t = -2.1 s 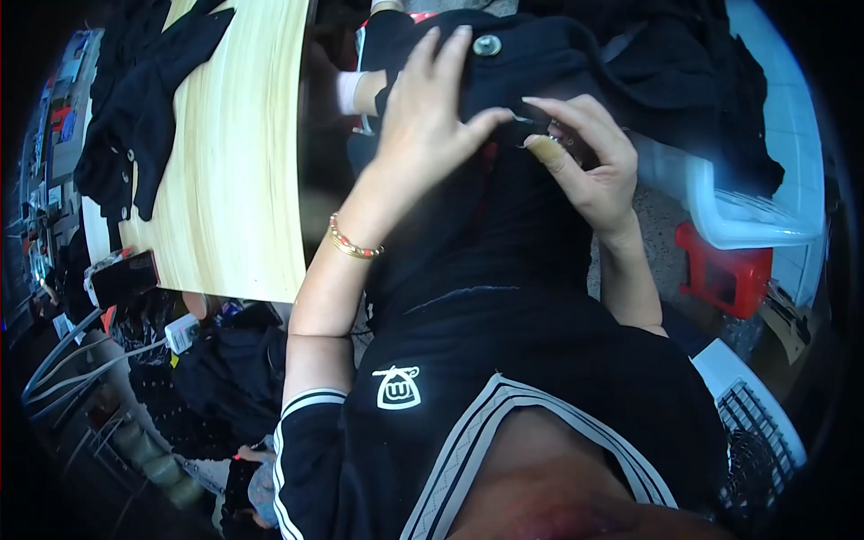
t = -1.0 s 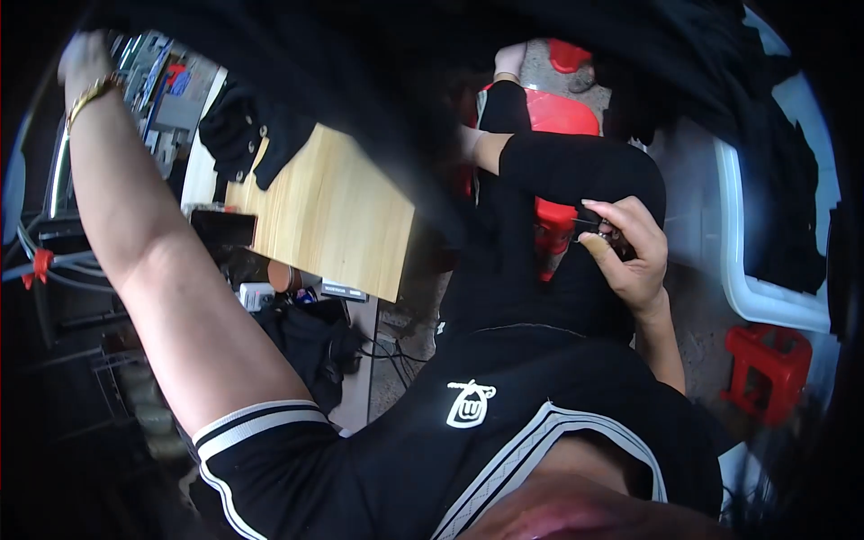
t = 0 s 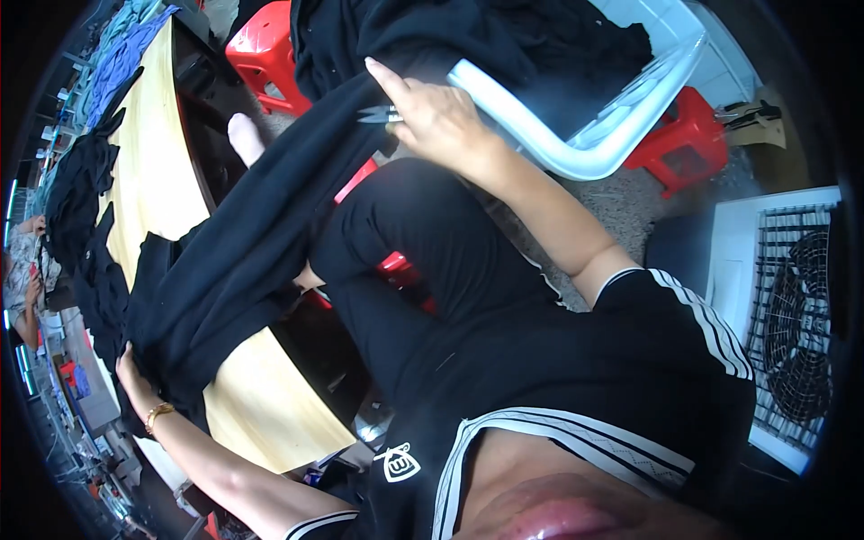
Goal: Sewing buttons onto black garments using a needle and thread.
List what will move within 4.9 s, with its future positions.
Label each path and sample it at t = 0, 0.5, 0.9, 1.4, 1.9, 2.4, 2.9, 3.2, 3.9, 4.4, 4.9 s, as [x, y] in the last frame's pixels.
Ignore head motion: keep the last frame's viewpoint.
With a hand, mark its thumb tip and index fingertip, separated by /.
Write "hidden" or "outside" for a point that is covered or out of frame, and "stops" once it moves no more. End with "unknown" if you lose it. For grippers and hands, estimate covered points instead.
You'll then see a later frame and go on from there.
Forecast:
black buttoned cardigan: [229, 263] [197, 298] [190, 337] [187, 369] stops
black buttoned cardigan: [466, 34] [466, 34] [466, 34] [402, 33] [442, 25] [566, 152] [306, 384] [417, 270] [412, 271] [415, 264] [396, 265]
small metal thread snips: [383, 115] [320, 115] [83, 273] hidden hidden hidden hidden [644, 87] [589, 233] [534, 230] [489, 146]
left hand: [126, 338]/[131, 345] [148, 342]/[138, 315] unknown
right hand: [397, 117]/[376, 65] [308, 136]/[302, 113] [108, 257]/[111, 239] outside outside unknown

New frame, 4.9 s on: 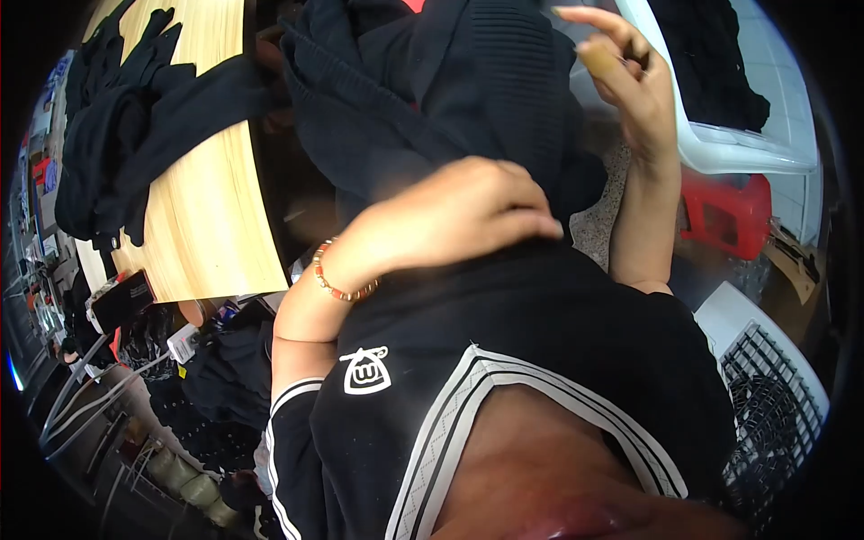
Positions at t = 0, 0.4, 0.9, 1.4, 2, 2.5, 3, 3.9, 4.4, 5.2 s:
black buttoned cardigan: [439, 108] [458, 104] [464, 101] [453, 103] [372, 27] [473, 123] [451, 131] [429, 142] [433, 142] [420, 132]
small metal thread snips: [626, 57] [557, 5] outside outside hidden hidden [432, 52] [353, 104] [358, 73] [353, 74]
left hand: [547, 230]/[539, 221] [431, 91]/[410, 79] [431, 73]/[415, 55] [373, 52]/[368, 46] [163, 43]/[152, 23] [335, 117]/[329, 97] [366, 121]/[339, 99] [338, 127]/[329, 102] [357, 123]/[337, 97] [317, 119]/[325, 102]
right hand: [589, 45]/[566, 17] [535, 3]/[530, 10] [546, 3]/[535, 7] outside/[497, 2] unknown

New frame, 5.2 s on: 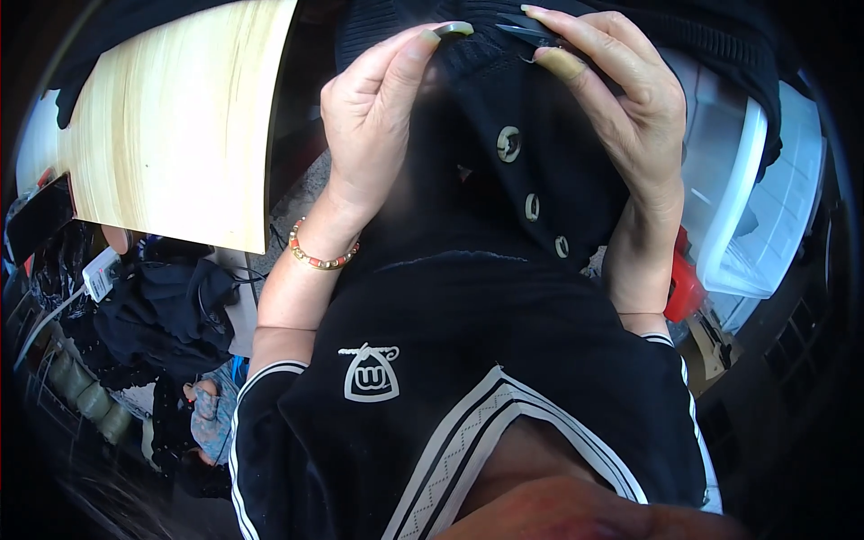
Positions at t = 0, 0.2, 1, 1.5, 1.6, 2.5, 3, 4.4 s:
black buttoned cardigan: [540, 142] [542, 142] [535, 144] [535, 149] [536, 150] [545, 151] [551, 154] [549, 169]
small metal thread snips: [537, 38] [521, 37] [517, 48] [513, 55] [512, 53] [526, 50] [527, 56] hidden
left hand: [432, 49]/[445, 31] [430, 51]/[443, 32] [440, 51]/[450, 31] [442, 52]/[454, 34] [444, 53]/[454, 32] [438, 48]/[451, 25] [440, 52]/[451, 34] [486, 159]/[502, 117]
right hand: [547, 62]/[544, 11] [537, 58]/[518, 9] unknown

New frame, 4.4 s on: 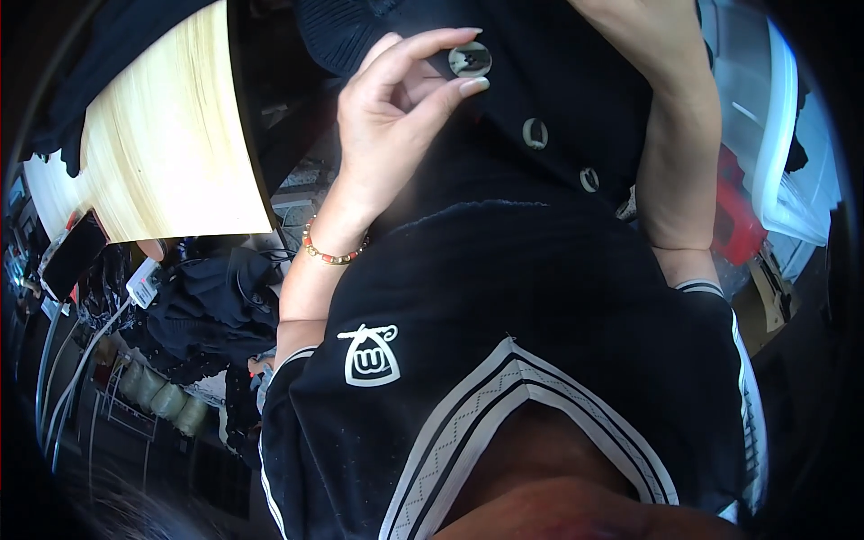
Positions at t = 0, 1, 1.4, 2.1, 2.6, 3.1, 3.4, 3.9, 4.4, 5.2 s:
black buttoned cardigan: [547, 88] [530, 82] [531, 79] [507, 41] [484, 56] [491, 59] [494, 62] [494, 83] [501, 94] [507, 82]
small metal thread snips: hidden [507, 15] [487, 11] outside outside outside outside outside [463, 32] [453, 16]
left hand: [472, 90]/[473, 40] [394, 30]/outside [394, 30]/outside outside [361, 54]/[310, 36] [387, 50]/[391, 14] [389, 53]/[385, 19] [409, 82]/[401, 29] [344, 38]/[349, 20] [352, 40]/[355, 15]
right hand: outside [529, 43]/outside [510, 39]/outside outside outside [522, 8]/outside [520, 10]/outside [512, 26]/outside [483, 59]/[442, 7] [470, 39]/outside

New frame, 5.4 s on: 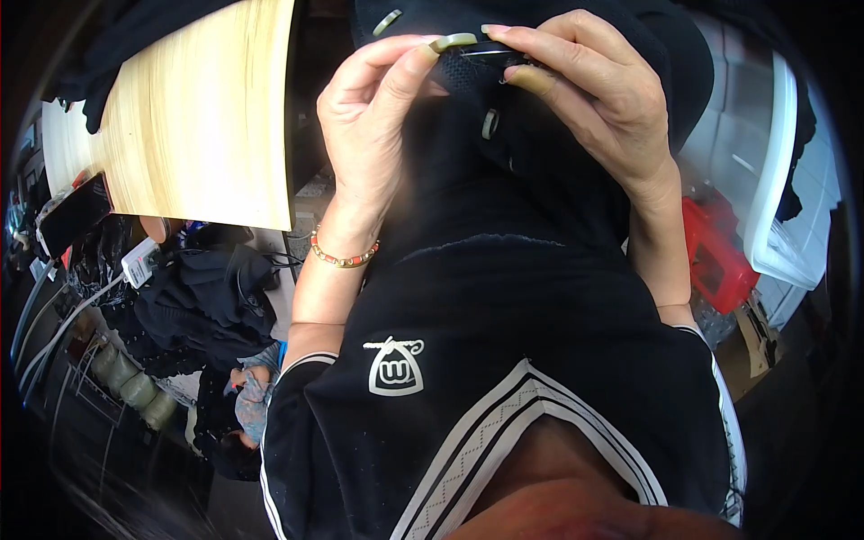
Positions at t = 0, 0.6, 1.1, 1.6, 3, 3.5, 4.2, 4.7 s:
black buttoned cardigan: [547, 121] [545, 120] [544, 121] [544, 128] [535, 134] stops
small metal thread snips: [505, 55] [510, 41] hidden hidden [520, 65] [514, 65] stops
left hand: [420, 58]/[424, 36] [413, 51]/[424, 34] [451, 122]/[427, 54] [433, 95]/[390, 36] [417, 51]/[455, 35] [440, 59]/[465, 39] [449, 61]/[471, 38] [449, 61]/[470, 39]
right hand: [515, 79]/[486, 29] [517, 62]/[506, 20] [542, 41]/outside [555, 40]/outside [530, 90]/[497, 32] [535, 88]/[518, 33] [532, 92]/[515, 40] [530, 86]/[521, 44]

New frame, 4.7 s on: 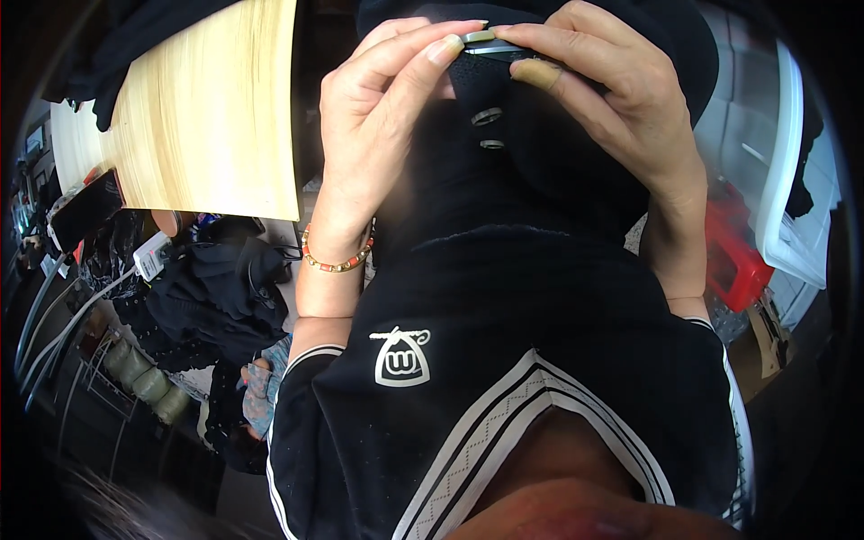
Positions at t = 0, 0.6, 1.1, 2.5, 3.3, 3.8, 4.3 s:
black buttoned cardigan: [540, 121] [550, 119] [578, 112] [543, 128] [543, 129] [559, 128] [559, 132]
small metal thread snips: [513, 50] [568, 43] hidden [540, 64] [584, 59] hidden hidden
left hand: [449, 49]/[470, 27] [419, 15]/outside [513, 116]/[512, 30] [467, 54]/[487, 33] [454, 31]/[478, 19] [486, 140]/[516, 63] [487, 131]/[500, 58]
right hand: [531, 72]/[520, 30] [507, 65]/[517, 43] outside [561, 97]/[548, 34] [527, 67]/[532, 12] outside/[602, 22] [539, 1]/[544, 21]

